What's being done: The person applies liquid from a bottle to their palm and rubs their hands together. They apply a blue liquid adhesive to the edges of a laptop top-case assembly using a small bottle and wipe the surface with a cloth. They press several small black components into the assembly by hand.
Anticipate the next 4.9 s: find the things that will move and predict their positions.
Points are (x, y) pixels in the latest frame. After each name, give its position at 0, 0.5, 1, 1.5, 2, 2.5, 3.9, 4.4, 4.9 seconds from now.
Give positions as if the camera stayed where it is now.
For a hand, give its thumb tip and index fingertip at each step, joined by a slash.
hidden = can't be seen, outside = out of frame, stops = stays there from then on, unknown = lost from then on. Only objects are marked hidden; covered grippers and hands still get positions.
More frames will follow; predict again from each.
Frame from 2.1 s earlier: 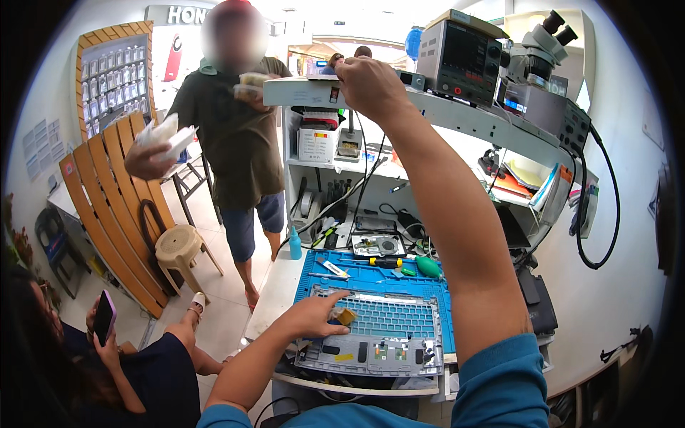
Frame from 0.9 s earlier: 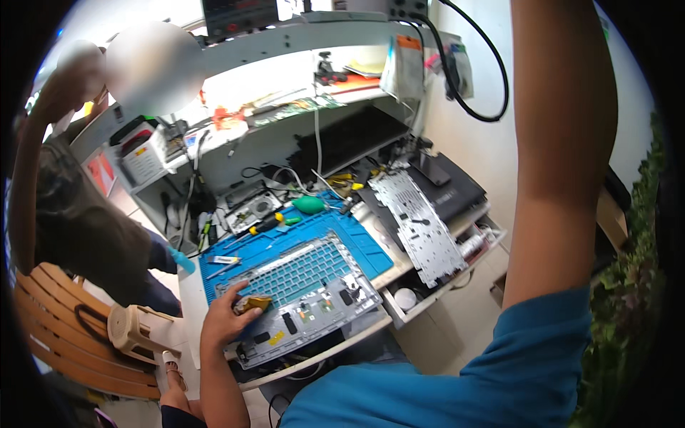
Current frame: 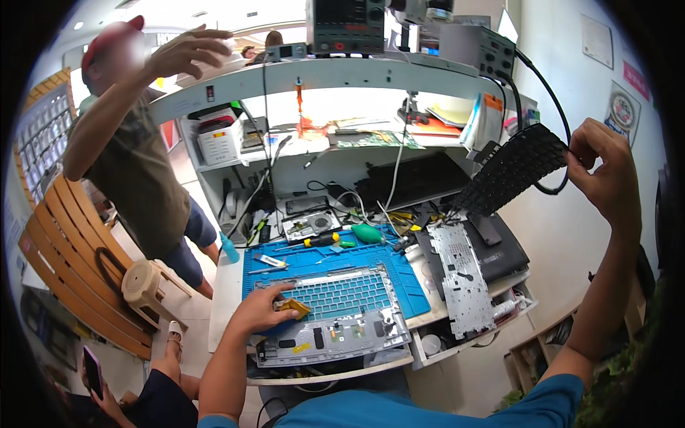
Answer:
black laptop keyboard: (512, 171) (464, 100) (391, 4) outside outside outside hidden hidden hidden
yellow and blue cloth: (291, 309) (284, 308) (292, 306) (291, 309) (292, 307) (287, 303) (286, 292) (287, 295) (267, 279)
left hand: (298, 316)/(291, 288) (296, 319)/(288, 292) (301, 318)/(295, 292) (301, 319)/(296, 295) (303, 318)/(295, 296) (296, 317)/(293, 294) (288, 299)/(297, 288) (280, 304)/(297, 295) (265, 282)/(278, 271)
right hand: (573, 155)/(582, 153) (547, 66)/(556, 63) unknown

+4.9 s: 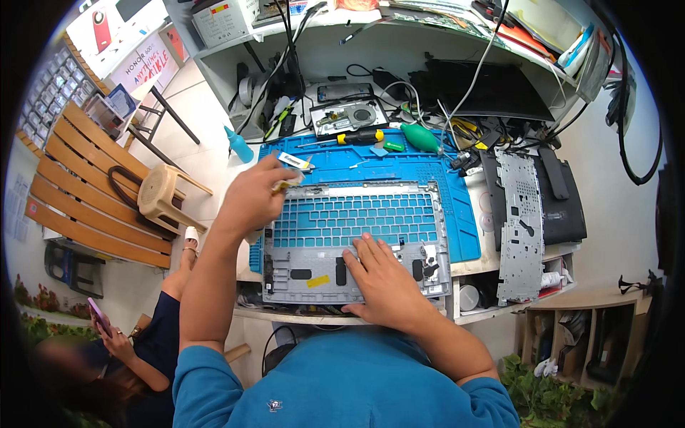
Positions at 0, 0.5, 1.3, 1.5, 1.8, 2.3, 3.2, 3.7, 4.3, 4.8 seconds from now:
yellow and blue cloth: (283, 186) (299, 197) (333, 193) (353, 200) (390, 198) (404, 192) (427, 228) (276, 208) (240, 236) (270, 226)
left hand: (279, 191)/(297, 176) (294, 203)/(314, 186) (322, 199)/(338, 190) (346, 202)/(357, 196) (379, 201)/(385, 196) (384, 195)/(400, 190) (405, 230)/(434, 233) (322, 178)/(336, 171) (266, 209)/(269, 203) (267, 231)/(268, 225)

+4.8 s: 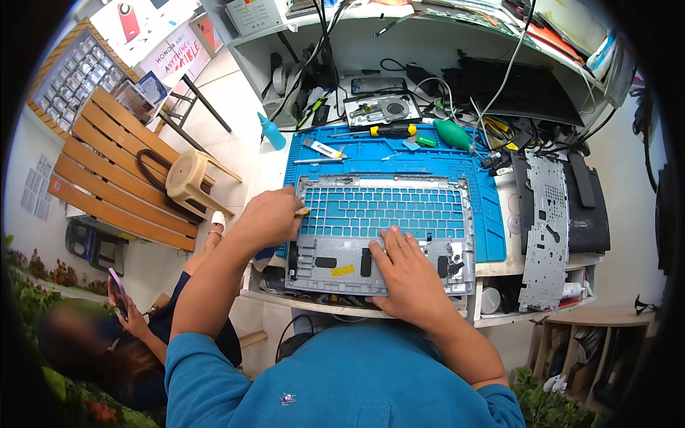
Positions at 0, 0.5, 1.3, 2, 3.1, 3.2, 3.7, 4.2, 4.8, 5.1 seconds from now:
yellow and blue cloth: (299, 213) (304, 211) (252, 209) (255, 215) (283, 213) (283, 212) (287, 210) (270, 224) (264, 240) (274, 242)
small blue squeeze bottle: (272, 133) (272, 133) (272, 133) (276, 124) (295, 143) (295, 143) (303, 145) (284, 137) (268, 136) (267, 140)
left hand: (295, 217)/(297, 212) (299, 217)/(299, 211) (243, 174)/(255, 172) (239, 183)/(251, 176) (265, 178)/(276, 176) (265, 180)/(276, 178) (268, 177)/(278, 177) (252, 189)/(263, 185) (252, 204)/(261, 202) (285, 209)/(285, 207)
right hand: (375, 296)/(376, 243) (374, 297)/(376, 244) (312, 206)/(317, 157) (270, 139)/(276, 122) (311, 134)/(310, 131) (313, 132)/(311, 129) (327, 136)/(321, 136) (277, 154)/(289, 128) (266, 155)/(281, 127) (326, 265)/(342, 200)

